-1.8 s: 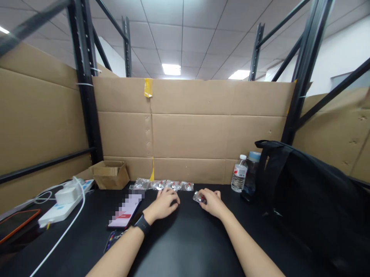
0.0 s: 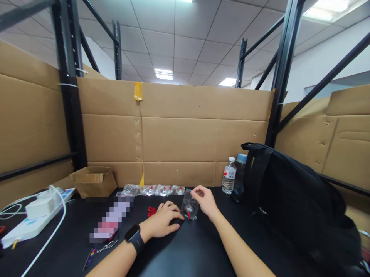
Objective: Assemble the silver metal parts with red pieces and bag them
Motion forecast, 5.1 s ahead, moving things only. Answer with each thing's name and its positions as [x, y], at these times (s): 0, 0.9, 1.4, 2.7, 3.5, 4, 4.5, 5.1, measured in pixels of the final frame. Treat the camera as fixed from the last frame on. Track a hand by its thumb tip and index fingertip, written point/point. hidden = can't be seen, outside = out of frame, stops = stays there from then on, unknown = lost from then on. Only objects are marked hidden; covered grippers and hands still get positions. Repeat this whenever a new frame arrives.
small clear plastic bag: [190, 205] [183, 215] [179, 206] [179, 193] [149, 179] [132, 189] [133, 189] [130, 189]
silver metal disc: [189, 209] [183, 221] [178, 218] stops
left hand: [178, 229]/[186, 222] [183, 205]/[186, 206] [176, 200]/[180, 193] [178, 210]/[180, 203] [143, 185]/[147, 184] [125, 195]/[132, 189] [126, 199]/[133, 191] [128, 184]/[129, 186]
right hand: [191, 193]/[193, 195] [186, 193]/[188, 192] [188, 194]/[191, 186] [186, 195]/[180, 202] [187, 195]/[183, 200] [184, 203]/[181, 209] [182, 206]/[180, 211] [182, 207]/[180, 212]

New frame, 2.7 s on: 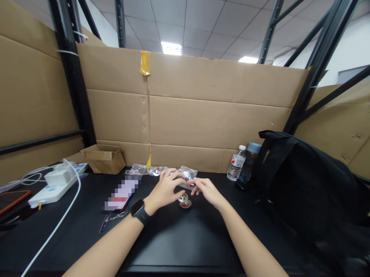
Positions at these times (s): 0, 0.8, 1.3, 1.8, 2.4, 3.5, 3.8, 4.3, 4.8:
small clear plastic bag: [187, 176] [157, 160] [139, 168] [141, 168] [138, 168] [137, 168] [139, 170] [136, 170] [136, 170]
silver metal disc: [183, 198] [183, 198] [183, 198] [183, 198] [183, 198] [183, 198] [183, 198] [183, 196] [187, 176]
small red piece: [183, 195] [183, 195] [183, 195] [183, 195] [183, 195] [183, 195] [183, 195] [182, 194] [185, 180]
left hand: [184, 192]/[187, 185] [151, 165]/[154, 165] [133, 173]/[139, 168] [134, 177]/[140, 170] [136, 164]/[137, 166] [135, 178]/[140, 171] [134, 176]/[139, 170] [167, 182]/[177, 175] [182, 182]/[182, 180]
right hand: [194, 179]/[186, 184] [194, 178]/[190, 183] [191, 185]/[187, 190] [189, 189]/[186, 192] [189, 189]/[187, 193] [188, 192]/[186, 196] [188, 194]/[186, 194] [179, 203]/[182, 191] [187, 182]/[190, 177]

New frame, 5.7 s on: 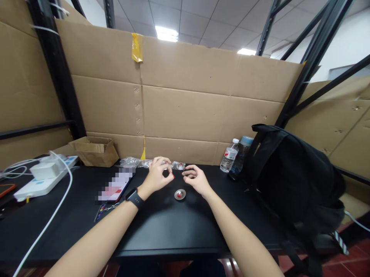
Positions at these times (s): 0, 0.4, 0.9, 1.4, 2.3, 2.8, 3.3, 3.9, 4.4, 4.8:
silver metal disc: [188, 172] [203, 174] [203, 183] [203, 182] hidden hidden hidden hidden hidden hidden
silver metal disc: [180, 195] [180, 195] [180, 195] [181, 194] [176, 176] [183, 178] [196, 173] [203, 182] [206, 182] [206, 182]
small red piece: [172, 175] [155, 177] [155, 182] hidden hidden hidden hidden hidden hidden hidden
small red piece: [179, 195] [179, 195] [179, 195] [180, 194] [181, 178] [183, 178] [168, 173] [157, 180] hidden hidden
left hand: [170, 173]/[170, 174] [154, 173]/[153, 174] [156, 175]/[156, 175] [180, 193]/[181, 193] [175, 177]/[178, 177] [178, 177]/[179, 177] [165, 171]/[165, 172] [157, 176]/[158, 177] [158, 178]/[160, 178] [159, 180]/[160, 179]
right hand: [183, 178]/[186, 170] [202, 181]/[202, 175] [206, 187]/[203, 182] [204, 184]/[201, 181] [184, 188]/[183, 174] [179, 186]/[180, 173] [195, 180]/[194, 172] [204, 188]/[203, 180] [183, 181]/[183, 174] [182, 178]/[183, 168]

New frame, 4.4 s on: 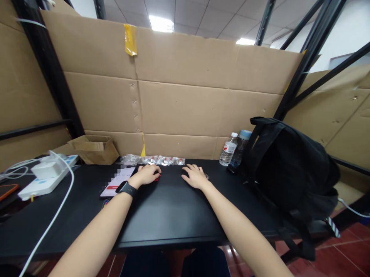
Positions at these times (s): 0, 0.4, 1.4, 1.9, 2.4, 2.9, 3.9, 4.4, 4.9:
small clear plastic bag: [179, 161] [179, 161] [181, 169] [180, 173] [184, 177] [186, 173] [192, 162] [184, 169] [182, 169]
silver metal disc: hidden hidden hidden hidden hidden [187, 175] [191, 166] [186, 171] [183, 171]
left hand: [159, 174]/[160, 174] [159, 176]/[161, 174] [161, 177]/[163, 175] [173, 184]/[180, 174] [175, 185]/[181, 173] [176, 186]/[182, 182] [177, 176]/[183, 165] [178, 171]/[184, 170] [175, 168]/[179, 168]
right hand: [183, 176]/[183, 169] [182, 172]/[183, 164] [183, 177]/[182, 169] [184, 172]/[184, 173] [189, 170]/[189, 173] [193, 164]/[192, 166] [201, 155]/[200, 157] [190, 163]/[190, 160] [190, 175]/[188, 158]

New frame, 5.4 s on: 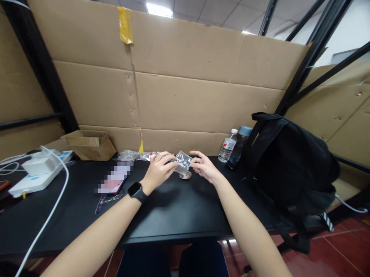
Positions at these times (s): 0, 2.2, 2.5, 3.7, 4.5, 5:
small clear plastic bag: [183, 162] hidden [128, 155] stops
silver metal disc: [184, 164] [187, 173] [183, 174] [182, 167] [201, 166] [201, 173]
small red piece: hidden hidden [181, 174] [179, 168] [159, 168] [155, 172]
right hand: [191, 165]/[190, 154] [184, 178]/[182, 170] [182, 179]/[180, 174] [179, 175]/[179, 164] [201, 173]/[198, 165] [204, 178]/[200, 170]

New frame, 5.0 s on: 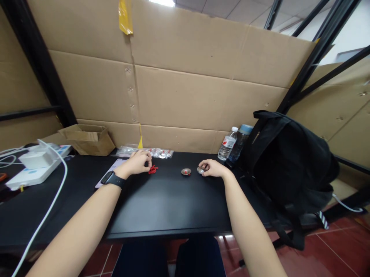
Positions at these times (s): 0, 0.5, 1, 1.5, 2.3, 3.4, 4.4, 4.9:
silver metal disc: [186, 172] [186, 172] [186, 172] [185, 171] [179, 175] [184, 179] [198, 172] [203, 170]
small red piece: [186, 172] [186, 172] [186, 172] [185, 173] [179, 178] [171, 171] [156, 168] hidden
left hand: [149, 167]/[149, 168] [152, 166]/[155, 166] [154, 168]/[158, 168] [158, 168]/[161, 169] [176, 178]/[179, 178] [169, 170]/[167, 171] [155, 168]/[153, 167] [166, 165]/[165, 159]
right hand: [203, 175]/[199, 168] [203, 173]/[199, 169] [203, 175]/[199, 168] [189, 175]/[186, 173] [180, 177]/[179, 175] [184, 178]/[184, 178] unknown

